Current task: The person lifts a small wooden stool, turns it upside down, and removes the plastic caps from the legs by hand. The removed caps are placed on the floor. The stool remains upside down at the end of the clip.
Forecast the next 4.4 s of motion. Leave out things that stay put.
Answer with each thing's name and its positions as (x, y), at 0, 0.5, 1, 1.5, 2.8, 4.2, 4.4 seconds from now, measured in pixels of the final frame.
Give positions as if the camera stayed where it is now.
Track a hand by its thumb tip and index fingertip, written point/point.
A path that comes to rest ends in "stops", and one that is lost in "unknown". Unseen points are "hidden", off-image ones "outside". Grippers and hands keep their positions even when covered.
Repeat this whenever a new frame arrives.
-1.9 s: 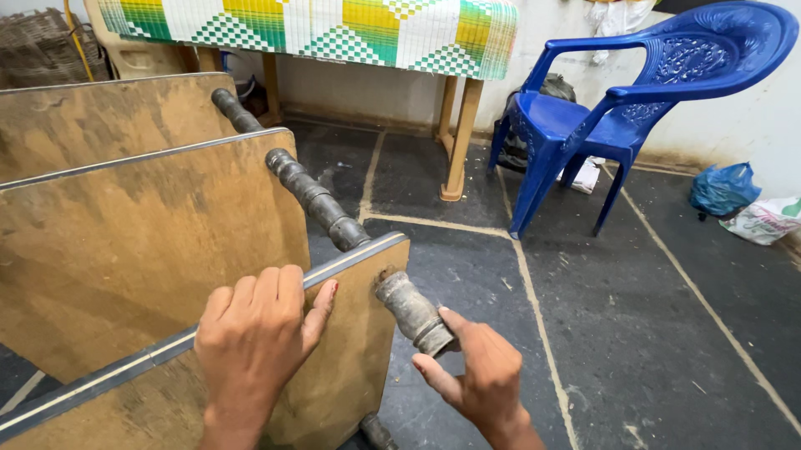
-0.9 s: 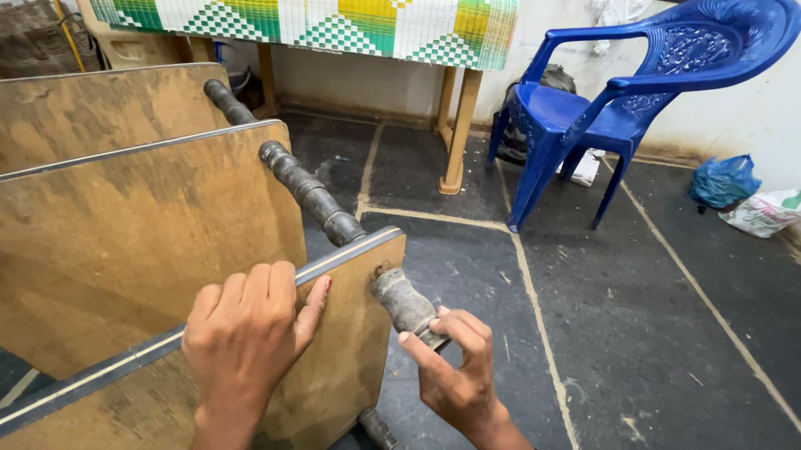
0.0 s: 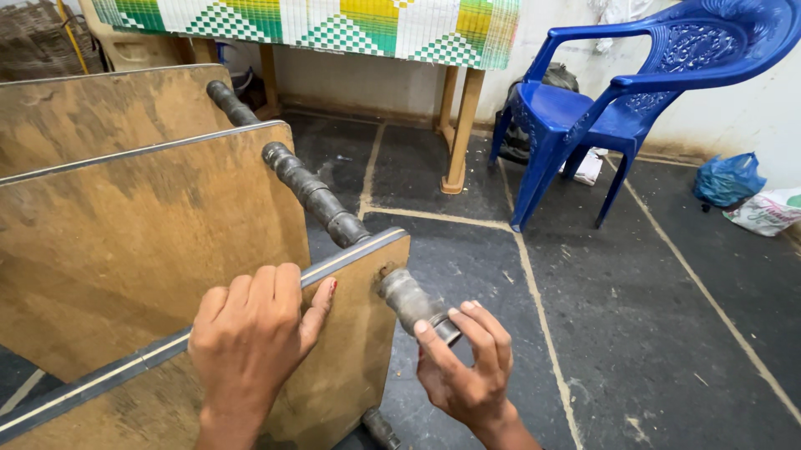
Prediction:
right hand: (425, 344)/(420, 328) (393, 363)/(422, 332) (417, 347)/(408, 346) (392, 358)/(451, 299) (406, 345)/(441, 325) (415, 344)/(423, 344) (421, 347)/(416, 351)

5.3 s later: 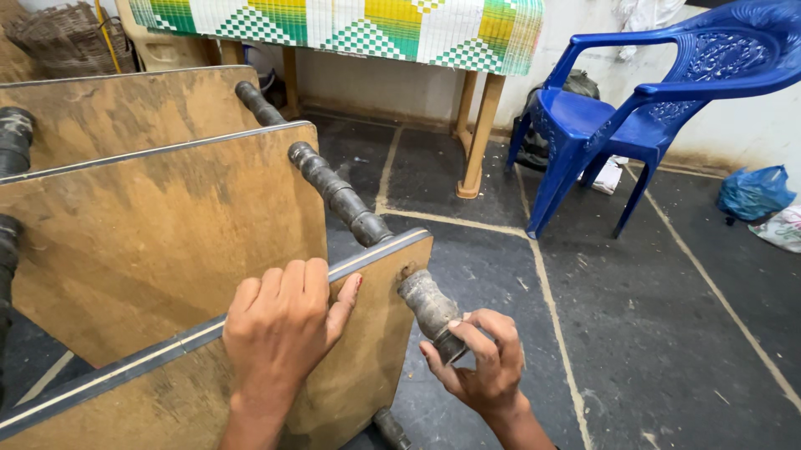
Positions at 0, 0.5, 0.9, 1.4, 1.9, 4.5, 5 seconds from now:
right hand: (422, 342)/(457, 325) (425, 341)/(448, 329) (426, 340)/(445, 331) (427, 341)/(439, 332) (459, 341)/(483, 300) (430, 345)/(449, 291) (433, 346)/(449, 287)

